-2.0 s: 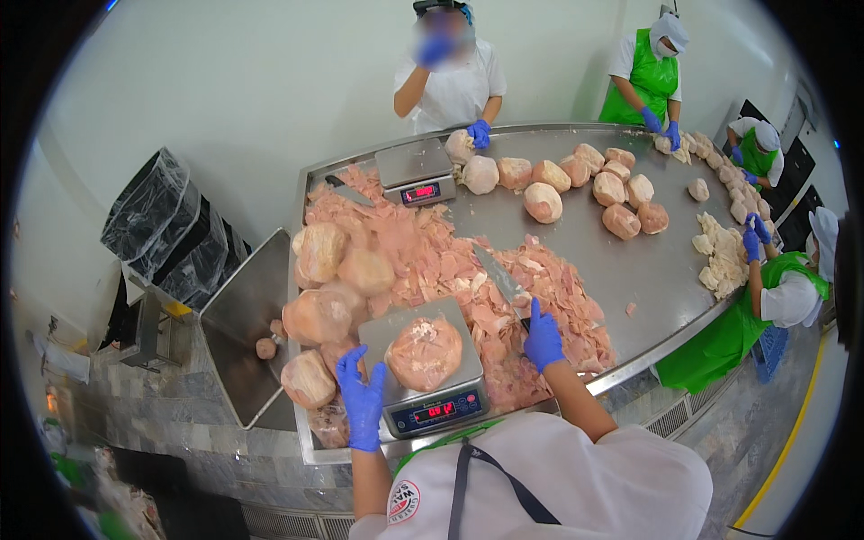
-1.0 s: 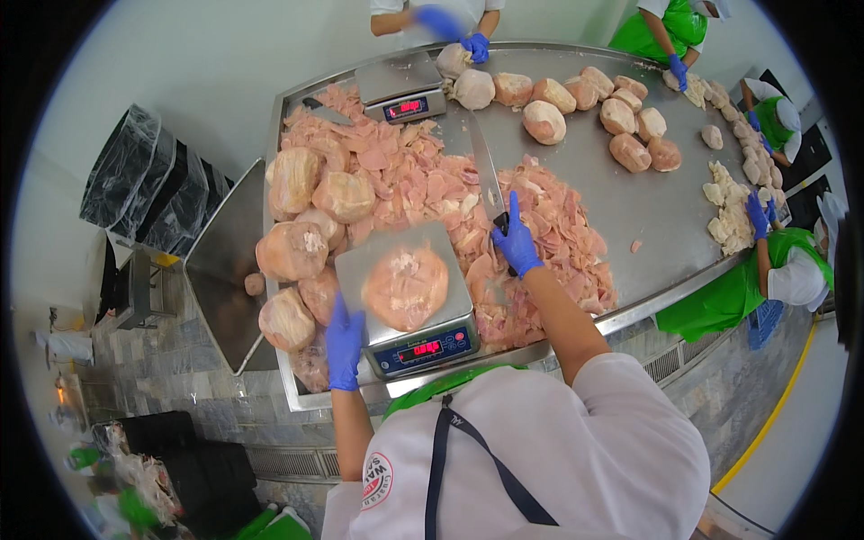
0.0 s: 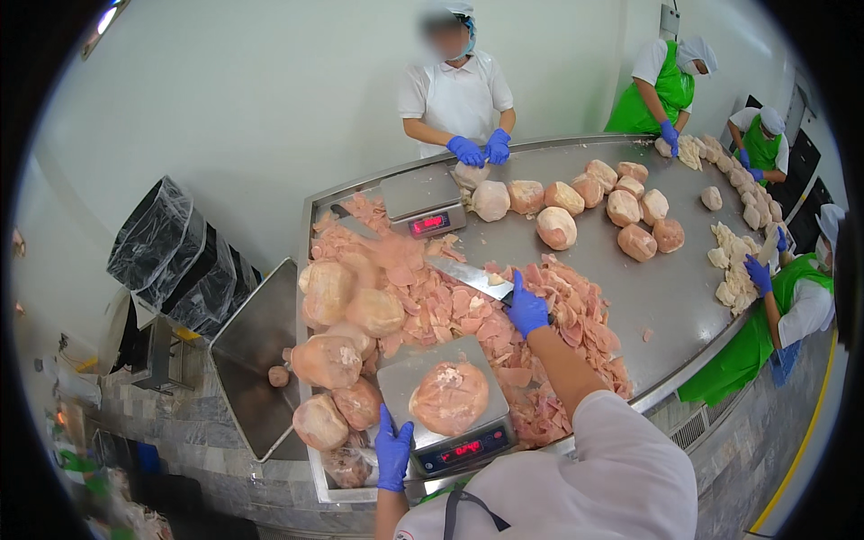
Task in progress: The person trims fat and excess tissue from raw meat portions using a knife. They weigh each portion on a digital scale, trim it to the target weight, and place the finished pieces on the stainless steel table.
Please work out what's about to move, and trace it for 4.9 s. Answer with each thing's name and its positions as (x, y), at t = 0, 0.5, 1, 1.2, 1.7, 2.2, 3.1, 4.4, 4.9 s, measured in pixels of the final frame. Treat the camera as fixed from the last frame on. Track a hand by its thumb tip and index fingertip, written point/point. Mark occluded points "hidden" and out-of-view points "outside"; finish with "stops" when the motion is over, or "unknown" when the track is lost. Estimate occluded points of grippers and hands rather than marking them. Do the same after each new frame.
large knife with black handle: (479, 279) (448, 273) (475, 286) (497, 283) (521, 291) (517, 315) (519, 310) (532, 315) (543, 328)
round pink meat portion with white specks: (450, 397) (450, 397) (450, 397) (450, 397) (450, 397) (450, 397) (450, 397) (460, 393) (385, 405)
left hand: (411, 426)/(382, 403) (425, 407)/(398, 384) (413, 428)/(385, 406) (404, 431)/(379, 410) (381, 435)/(359, 412) (387, 427)/(368, 402) (380, 424)/(362, 403) (457, 404)/(429, 375) (367, 425)/(380, 404)
right hand: (510, 304)/(519, 270) (479, 310)/(493, 274) (507, 323)/(512, 286) (529, 316)/(535, 279) (540, 331)/(565, 294) (534, 348)/(559, 315) (539, 337)/(546, 307) (536, 356)/(552, 330) (429, 427)/(429, 367)

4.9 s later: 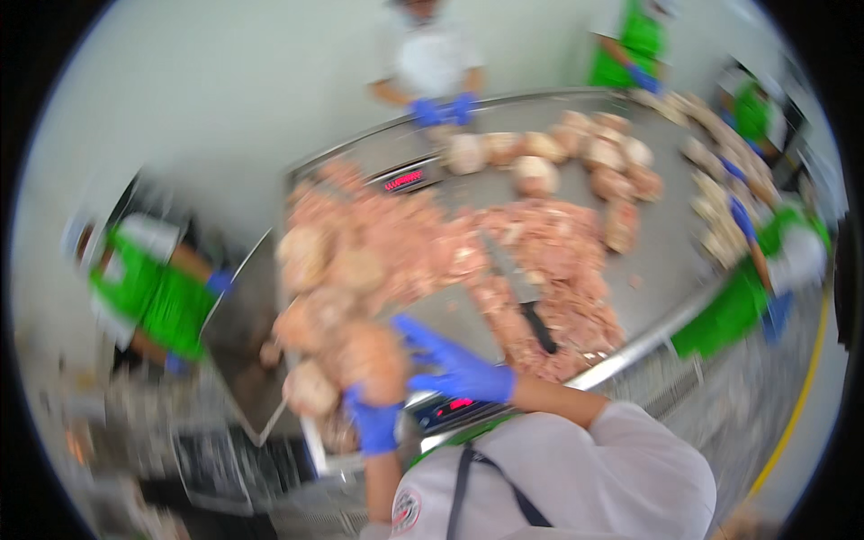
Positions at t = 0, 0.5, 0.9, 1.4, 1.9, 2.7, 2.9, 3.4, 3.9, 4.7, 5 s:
oblong pink meat portion with fat side: (620, 225) (620, 225) (616, 217) (604, 260) (551, 294) (440, 334) (444, 333) (441, 333) (456, 329) stops
left hand: (356, 385)/(368, 363) (251, 388)/(243, 360) (358, 393)/(331, 374) (484, 365)/(468, 350) (504, 362)/(504, 348) (447, 352)/(409, 342) (448, 352)/(410, 344) (446, 353)/(408, 345) (465, 372)/(426, 357) (578, 318)/(543, 294) (545, 369)/(521, 350)
right hand: (416, 378)/(411, 316) (590, 237)/(634, 225) (604, 231)/(633, 215) (614, 258)/(615, 255) (573, 305)/(564, 266) (484, 351)/(455, 340) (495, 347)/(466, 324) (522, 359)/(504, 328) (527, 351)/(519, 320) stops

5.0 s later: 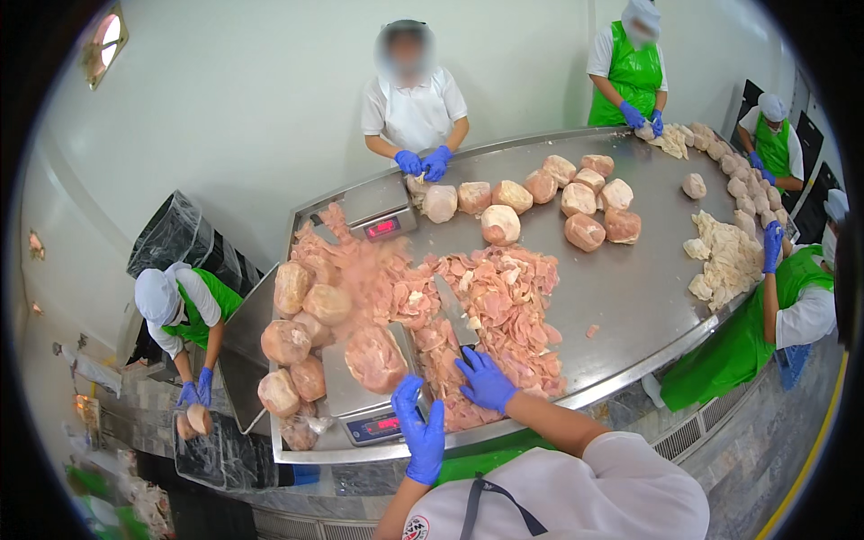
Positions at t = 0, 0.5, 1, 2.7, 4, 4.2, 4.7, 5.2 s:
oblong pink meat portion with fat side: (377, 358) (377, 358) (377, 358) (377, 358) (377, 358) (372, 357) (307, 373) (232, 338)
left hand: (439, 403)/(415, 382) (428, 419)/(410, 402) (407, 415)/(387, 400) (328, 395)/(321, 382) (353, 366)/(343, 350) (368, 369)/(363, 354) (302, 380)/(317, 360) (218, 359)/(225, 344)
right hand: (463, 389)/(459, 359) (464, 389)/(459, 359) (463, 389)/(459, 360) (473, 371)/(480, 342) (459, 354)/(470, 331) (449, 360)/(461, 334) (328, 390)/(325, 347) (420, 359)/(426, 334)

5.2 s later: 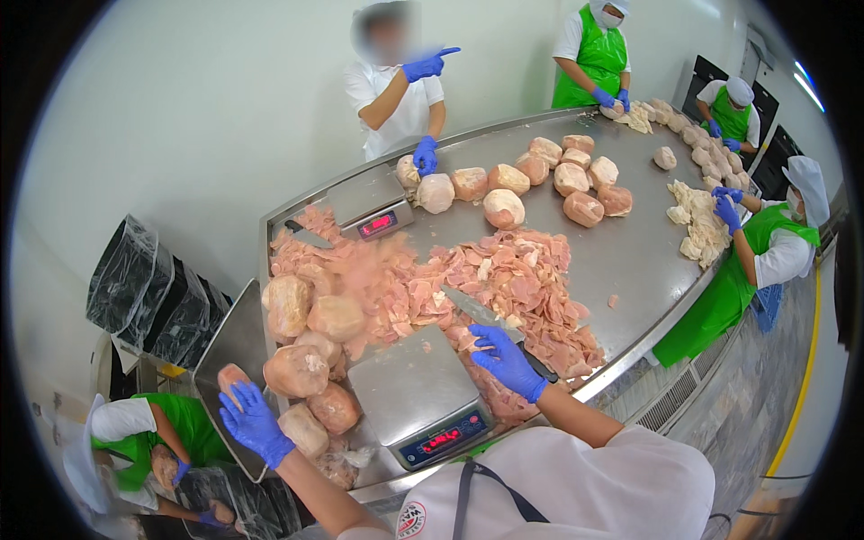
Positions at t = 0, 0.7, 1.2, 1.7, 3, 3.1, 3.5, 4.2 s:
oval pink meat portion: (583, 208) (583, 208) (583, 208) (574, 236) (596, 342) (596, 342) (585, 346) (399, 392)
round darker pink meat portion: (616, 200) (616, 200) (616, 200) (614, 194) (611, 311) (611, 314) (612, 320) (589, 315)
left hand: (219, 411)/(222, 390) (314, 496)/(299, 472) (497, 230)/(490, 183) (555, 191)/(541, 177) (596, 338)/(576, 330) (599, 337)/(583, 331) (580, 340)/(568, 330) (381, 385)/(364, 371)
right hand: (472, 359)/(471, 332) (544, 333)/(546, 307) (585, 251)/(587, 233) (580, 206)/(576, 203) (607, 298)/(609, 299) (610, 303)/(609, 300) (615, 308)/(608, 304) (599, 300)/(597, 301)

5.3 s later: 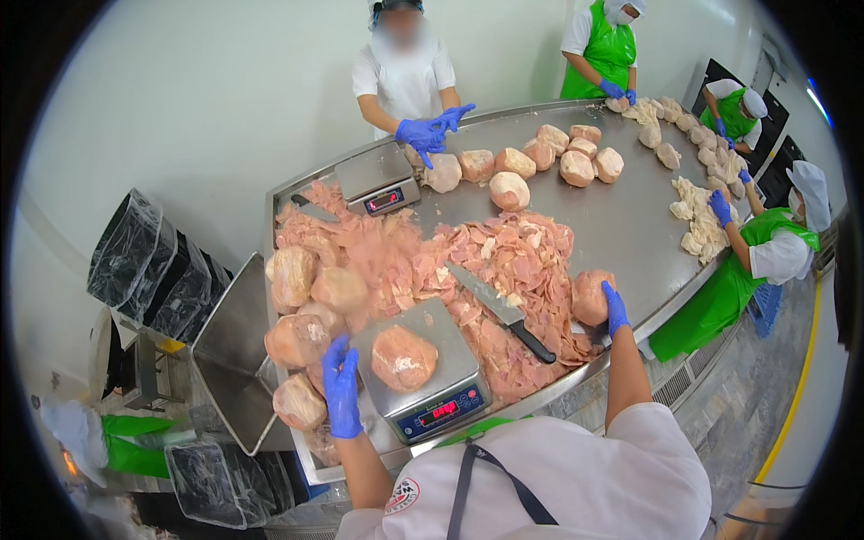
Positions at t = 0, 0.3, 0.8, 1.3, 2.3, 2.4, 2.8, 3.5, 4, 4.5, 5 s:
large knife with black handle: (501, 309) (501, 309) (501, 309) (501, 309) (476, 291) (490, 298) (501, 306) (501, 306) (501, 306) (501, 306) (493, 300)
oval pink meat portion: (404, 358) (404, 358) (404, 358) (392, 361) (268, 384) (268, 401) (340, 437) stops
round darker pink meat portion: (593, 297) (593, 295) (591, 298) (591, 298) (591, 298) (591, 298) (595, 300) (588, 308) (588, 310) (453, 341) (418, 355)
left hand: (353, 353)/(341, 338) (344, 357)/(334, 341) (353, 372)/(347, 357) (393, 369)/(371, 355) (257, 405)/(257, 389) (254, 421)/(256, 403) (337, 441)/(319, 421) (325, 422)/(304, 408) (329, 415)/(308, 401) (424, 369)/(403, 344) (411, 353)/(386, 334)
right hand: (606, 282)/(603, 288) (609, 277)/(626, 275) (497, 277)/(503, 262) (397, 373)/(398, 324) (485, 333)/(484, 307) (513, 318)/(518, 296) (590, 269)/(608, 259) (602, 282)/(594, 284) (609, 288)/(600, 284) (466, 314)/(461, 304) (511, 318)/(525, 294)

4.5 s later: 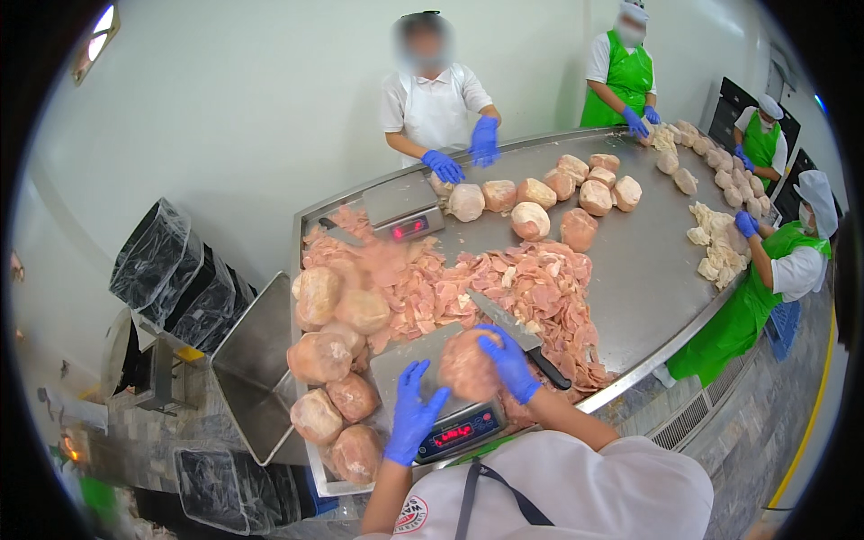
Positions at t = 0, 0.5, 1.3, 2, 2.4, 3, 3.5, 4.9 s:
large knife with black handle: (517, 332) (512, 326) (517, 318) (458, 356) (441, 390) (433, 391) (421, 372) (416, 321)
round darker pink meat portion: (471, 364) (436, 376) (437, 374) (437, 377) (439, 370) (444, 368) (448, 365) (444, 371)
left hand: (441, 389)/(422, 365) (430, 373)/(406, 355) (388, 382)/(367, 363) (438, 379)/(405, 354) (442, 380)/(408, 351) (444, 380)/(416, 348) (456, 386)/(424, 346) (437, 386)/(428, 336)
right hand: (484, 338)/(480, 329) (529, 344)/(542, 321) (541, 353)/(551, 322) (492, 380)/(503, 348) (483, 404)/(494, 364) (475, 399)/(485, 355) (462, 390)/(477, 348) (464, 341)/(463, 314)

